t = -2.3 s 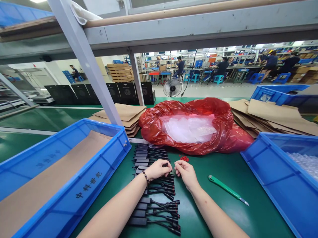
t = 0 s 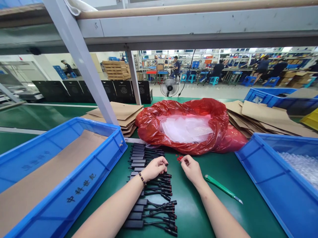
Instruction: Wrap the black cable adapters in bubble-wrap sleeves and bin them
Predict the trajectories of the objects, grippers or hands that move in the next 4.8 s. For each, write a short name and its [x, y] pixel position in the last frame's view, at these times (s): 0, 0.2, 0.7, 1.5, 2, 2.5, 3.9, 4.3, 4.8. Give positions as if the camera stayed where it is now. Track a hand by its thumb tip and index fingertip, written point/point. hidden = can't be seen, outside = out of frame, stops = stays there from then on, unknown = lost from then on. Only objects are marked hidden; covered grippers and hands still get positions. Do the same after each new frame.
left hand: [167, 167]/[167, 165] [167, 167]/[168, 165] [170, 168]/[166, 168] [167, 165]/[169, 164] [159, 157]/[160, 158] [158, 168]/[161, 161] [167, 161]/[169, 160] [165, 160]/[168, 161] [168, 162]/[165, 164]
right hand: [182, 161]/[181, 163] [175, 161]/[175, 161] [168, 165]/[170, 168] [174, 162]/[174, 161] [176, 162]/[175, 162] [176, 162]/[176, 163] [169, 159]/[170, 161] [168, 159]/[169, 163] [167, 161]/[168, 164]

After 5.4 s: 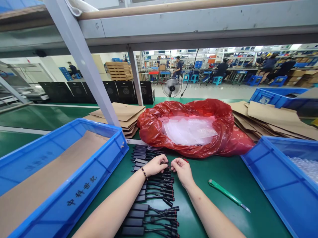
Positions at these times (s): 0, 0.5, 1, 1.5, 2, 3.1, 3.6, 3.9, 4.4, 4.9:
right hand: [171, 161]/[173, 164] [169, 164]/[170, 166] [170, 164]/[170, 167] [189, 168]/[188, 170] [177, 157]/[176, 156] unknown

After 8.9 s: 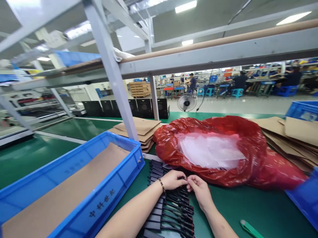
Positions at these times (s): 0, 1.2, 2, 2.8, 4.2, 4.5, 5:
left hand: [187, 182]/[188, 182] [184, 182]/[185, 180] [184, 182]/[183, 182] [183, 178]/[187, 178] [185, 177]/[184, 179] [186, 175]/[180, 182] [179, 167]/[180, 170]
right hand: [187, 178]/[187, 180] [184, 181]/[185, 184] [183, 179]/[185, 184] [187, 176]/[187, 179] [205, 173]/[201, 173] [203, 177]/[201, 180] [191, 173]/[188, 174]

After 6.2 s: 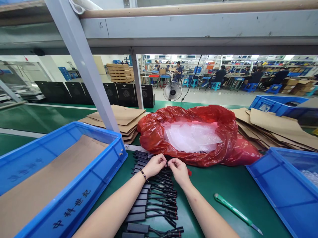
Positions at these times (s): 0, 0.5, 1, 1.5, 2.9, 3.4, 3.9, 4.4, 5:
left hand: [166, 162]/[166, 163] [168, 166]/[165, 165] [168, 163]/[167, 165] [158, 162]/[162, 160] [166, 167]/[168, 166] [168, 163]/[169, 163] [170, 163]/[167, 165] [167, 160]/[168, 162] [166, 158]/[168, 162]
right hand: [169, 161]/[169, 164] [168, 163]/[167, 166] [183, 164]/[180, 168] [183, 162]/[180, 163] [172, 160]/[172, 161] [171, 161]/[171, 162] [169, 161]/[170, 164] [172, 158]/[171, 158] [169, 160]/[170, 160]

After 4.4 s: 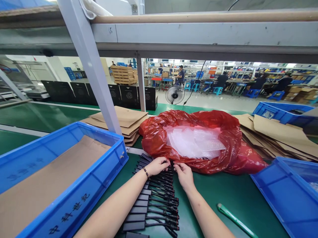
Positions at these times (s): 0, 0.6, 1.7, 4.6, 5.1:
right hand: [174, 164]/[173, 163] [171, 165]/[172, 166] [177, 164]/[174, 164] outside [192, 234]/outside

